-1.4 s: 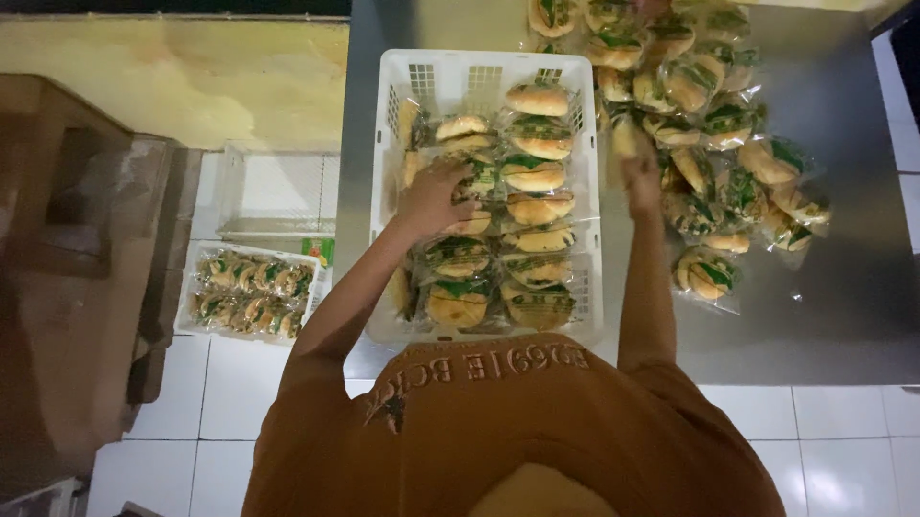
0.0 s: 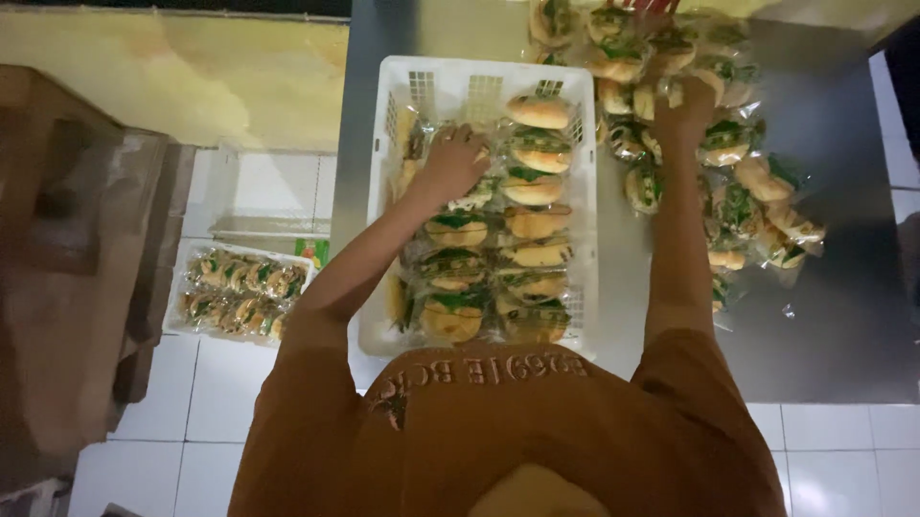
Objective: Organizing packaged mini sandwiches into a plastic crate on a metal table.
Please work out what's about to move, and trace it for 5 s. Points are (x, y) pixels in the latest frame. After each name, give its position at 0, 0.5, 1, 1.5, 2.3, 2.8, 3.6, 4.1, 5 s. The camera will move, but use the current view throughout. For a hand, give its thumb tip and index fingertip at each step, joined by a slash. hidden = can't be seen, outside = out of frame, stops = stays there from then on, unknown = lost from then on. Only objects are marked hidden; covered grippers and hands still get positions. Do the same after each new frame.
wrapped mini sandwich: (663, 96) (689, 103) (576, 53) (481, 128) (473, 133) (466, 137) (451, 138) stops
wrapped mini sandwich: (702, 180) (702, 180) (702, 180) (702, 180) (693, 175) (604, 66) (463, 112) (464, 105) (453, 100)
left hand: (488, 163)/(486, 136) (477, 163)/(474, 143) (448, 123)/(441, 98) (486, 109)/(484, 99) (494, 129)/(482, 119) (490, 133)/(471, 118) (491, 146)/(466, 104) (502, 134)/(478, 84) (417, 277)/(404, 237)
right hand: (661, 89)/(680, 73) (662, 118)/(690, 89) (580, 73)/(590, 57) (488, 153)/(482, 133) (662, 161)/(674, 153) (627, 74)/(630, 45) (486, 124)/(470, 102) (605, 162)/(619, 136) (589, 230)/(586, 222)

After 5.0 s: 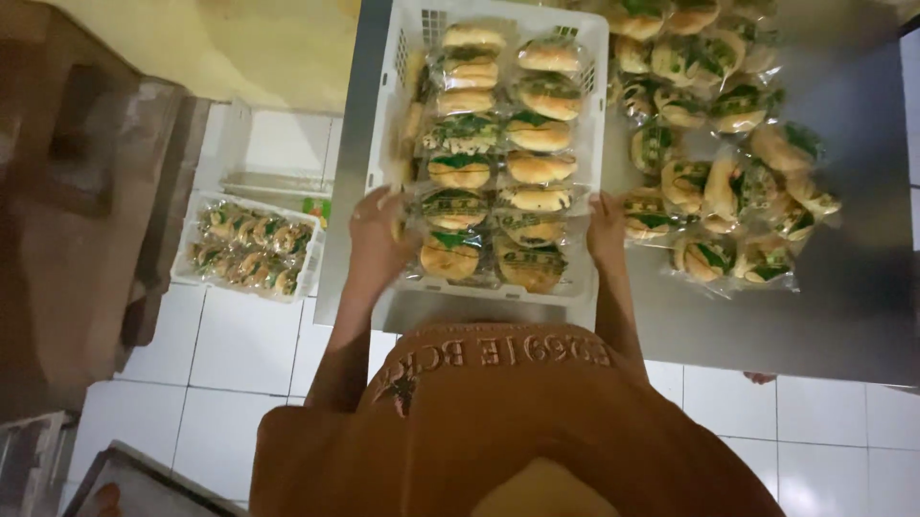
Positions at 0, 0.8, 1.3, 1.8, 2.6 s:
left hand: (418, 236)/(406, 192) (443, 275)/(435, 220) (462, 170)/(443, 141) (472, 120)/(457, 114) (395, 97)/(374, 60)
right hand: (595, 200)/(593, 192) (587, 209)/(588, 200) (589, 211)/(589, 201) (591, 211)/(586, 203) (585, 206)/(583, 209)

